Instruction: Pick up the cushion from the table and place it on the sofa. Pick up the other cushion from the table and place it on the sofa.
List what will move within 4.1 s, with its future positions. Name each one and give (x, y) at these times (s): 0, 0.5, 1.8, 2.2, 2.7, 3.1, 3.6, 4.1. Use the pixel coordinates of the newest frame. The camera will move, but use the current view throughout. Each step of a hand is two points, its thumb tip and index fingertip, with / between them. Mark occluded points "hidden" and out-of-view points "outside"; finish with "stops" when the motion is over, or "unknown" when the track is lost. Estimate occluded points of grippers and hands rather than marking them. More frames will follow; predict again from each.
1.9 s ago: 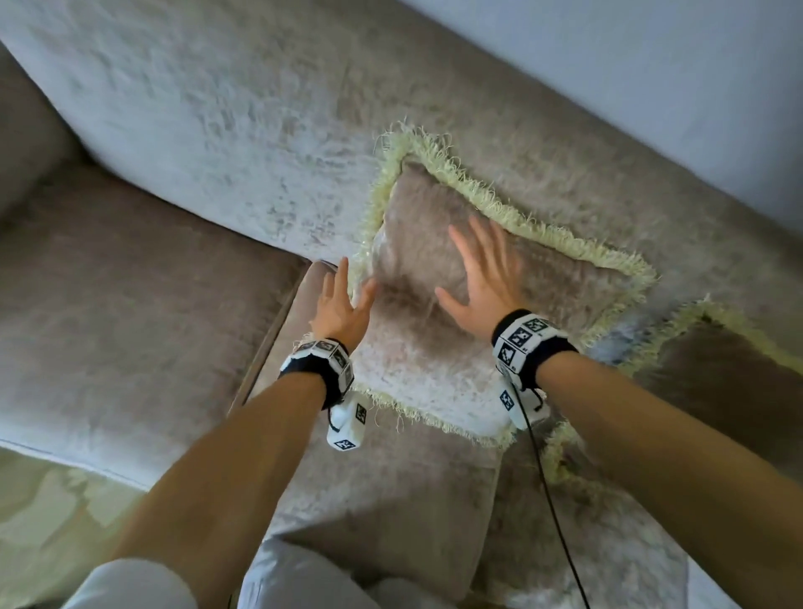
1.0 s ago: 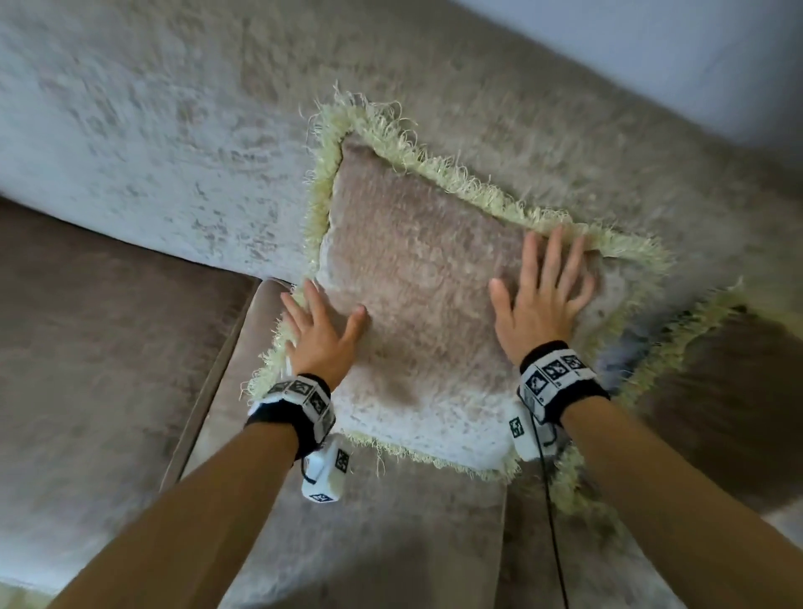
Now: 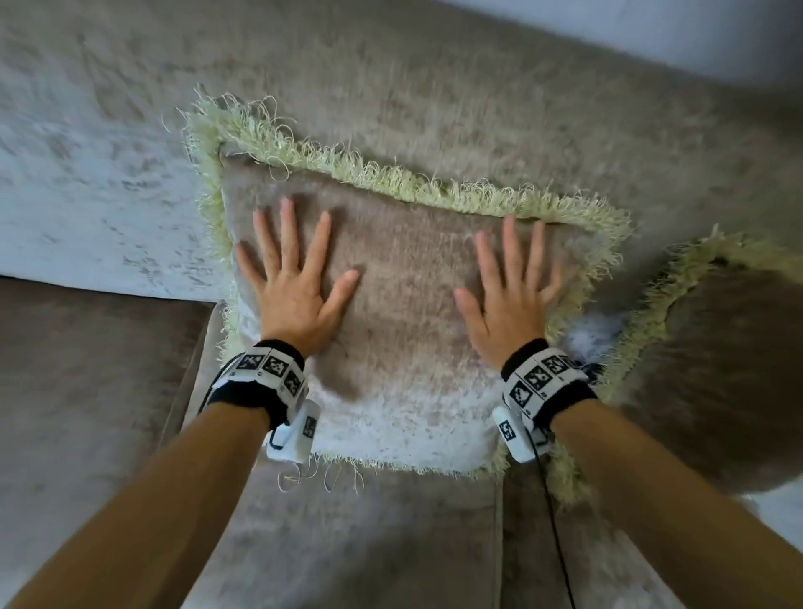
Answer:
left hand: (352, 266)/(321, 210) (397, 321)/(367, 240) (245, 460)/(147, 294) outside unknown
right hand: (457, 280)/(477, 223) (451, 297)/(478, 248) (509, 436)/(624, 292) (517, 585)/(620, 369) unknown

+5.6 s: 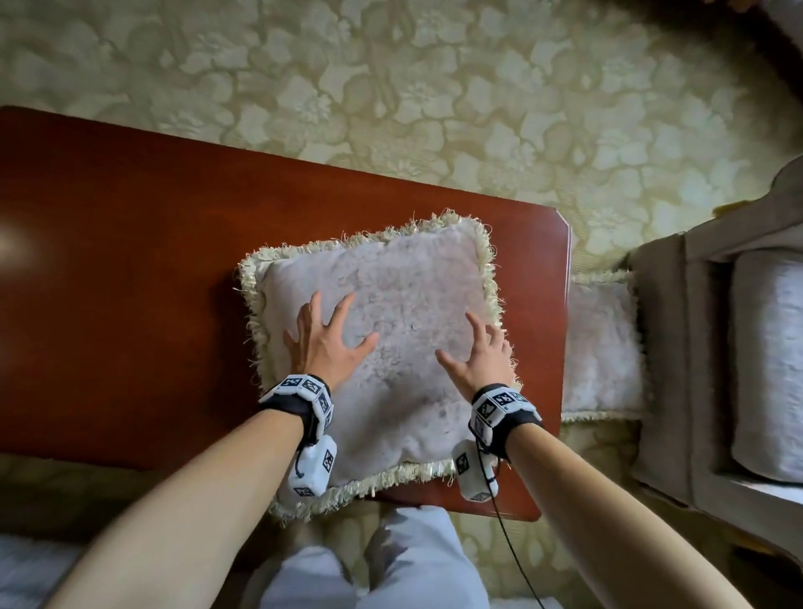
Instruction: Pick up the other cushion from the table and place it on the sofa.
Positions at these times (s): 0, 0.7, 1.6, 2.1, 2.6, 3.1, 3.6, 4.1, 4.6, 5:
beige fringed velvet cushion: (383, 358) (384, 354) (380, 356) (365, 334) (396, 364) outside hidden hidden outside outside
left hand: (376, 333)/(352, 296) (337, 325)/(276, 314) (337, 318)/(277, 327) (360, 281)/(265, 266) (430, 234)/(307, 106) outside unknown
right hand: (438, 349)/(467, 312) (429, 320)/(485, 304) (424, 312)/(491, 301) (413, 295)/(509, 303) (521, 307)/(655, 384) outside unknown

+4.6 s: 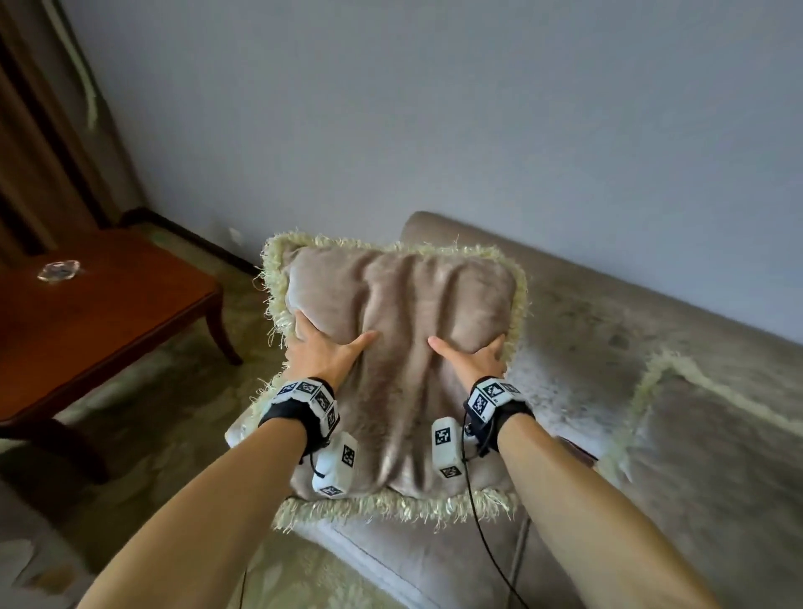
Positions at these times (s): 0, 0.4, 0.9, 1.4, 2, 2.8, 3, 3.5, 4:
beige fringed velvet cushion: (395, 374) (452, 380) (472, 370) (469, 370) (472, 371) (469, 375) stops
left hand: (378, 327)/(297, 308) (457, 330)/(396, 301) (479, 317)/(428, 288) (458, 332)/(422, 296) (460, 316)/(421, 302) (457, 307)/(419, 303) (456, 313)/(420, 307) stops
right hand: (430, 338)/(506, 337) (497, 355)/(566, 375) (516, 341)/(577, 365) (492, 351)/(551, 377) (507, 345)/(539, 386) (522, 352)/(551, 377) (522, 353)/(551, 382) (522, 358)/(551, 383) (525, 352)/(557, 383)

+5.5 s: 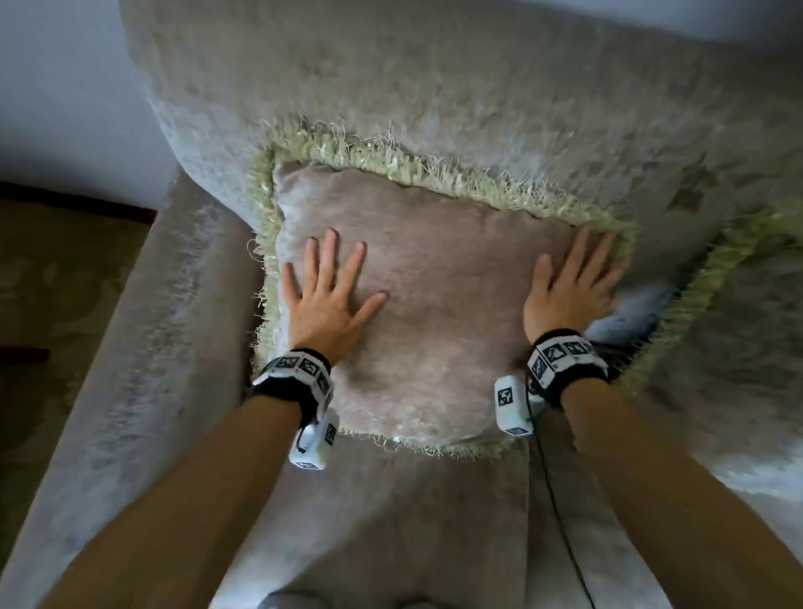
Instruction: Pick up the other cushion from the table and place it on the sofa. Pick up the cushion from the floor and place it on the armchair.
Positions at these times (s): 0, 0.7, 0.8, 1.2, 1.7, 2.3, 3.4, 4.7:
left hand: (381, 291)/(353, 240) (409, 290)/(384, 220) (404, 281)/(378, 209) (358, 299)/(331, 184) (353, 281)/(259, 109) unknown
right hand: (541, 253)/(583, 226) (484, 270)/(506, 225) (472, 268)/(500, 217) (458, 290)/(519, 201) (560, 302)/(643, 155) (404, 500)/(433, 262) unknown

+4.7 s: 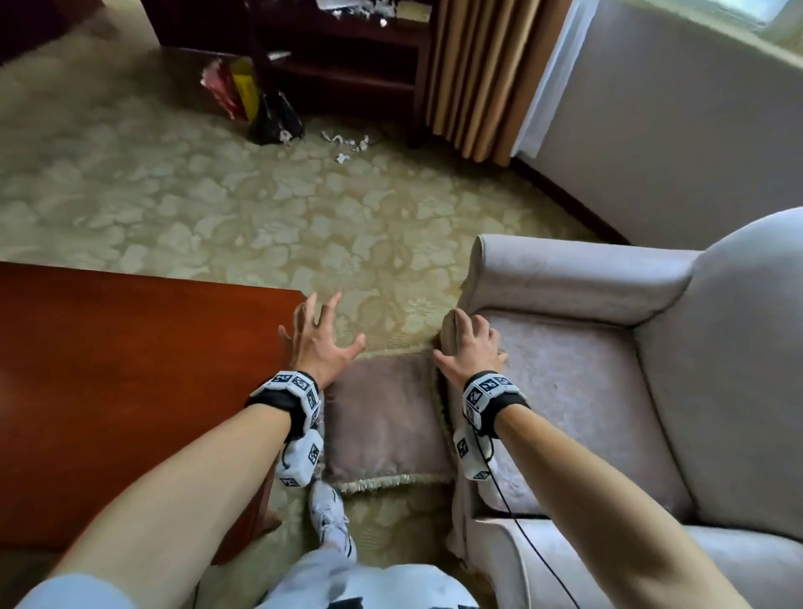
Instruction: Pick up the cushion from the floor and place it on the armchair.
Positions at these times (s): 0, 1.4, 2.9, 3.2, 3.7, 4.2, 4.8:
beige fringed velvet cushion: (385, 418) (385, 418) (389, 439) (402, 429) (426, 383) (522, 363) (603, 356)
left hand: (364, 334)/(338, 292) (371, 382)/(345, 373) (369, 385)/(340, 382) (377, 366)/(346, 361) (405, 315)/(367, 299) (542, 283)/(492, 259) (657, 255)/(614, 237)
right hand: (434, 353)/(456, 311) (405, 393)/(428, 380) (407, 390)/(437, 395) (421, 378)/(457, 385) (464, 346)/(515, 364) (606, 329)/(649, 358) (728, 329)/(762, 364)

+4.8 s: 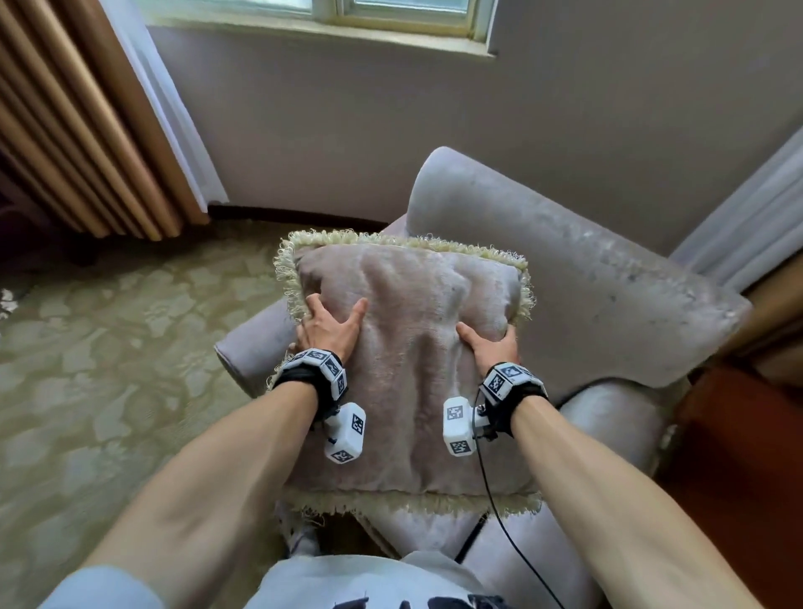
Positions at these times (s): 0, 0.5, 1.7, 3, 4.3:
beige fringed velvet cushion: (406, 370) (409, 307) (490, 283) (469, 309) (476, 305)
left hand: (362, 299)/(318, 300) (400, 241)/(380, 238) (478, 243)/(457, 229) (433, 283)/(417, 277) (413, 288)/(407, 293)
right hand: (457, 322)/(497, 322) (471, 293)/(504, 308) (534, 286)/(567, 314) (460, 317)/(483, 287) (432, 287)/(433, 265)

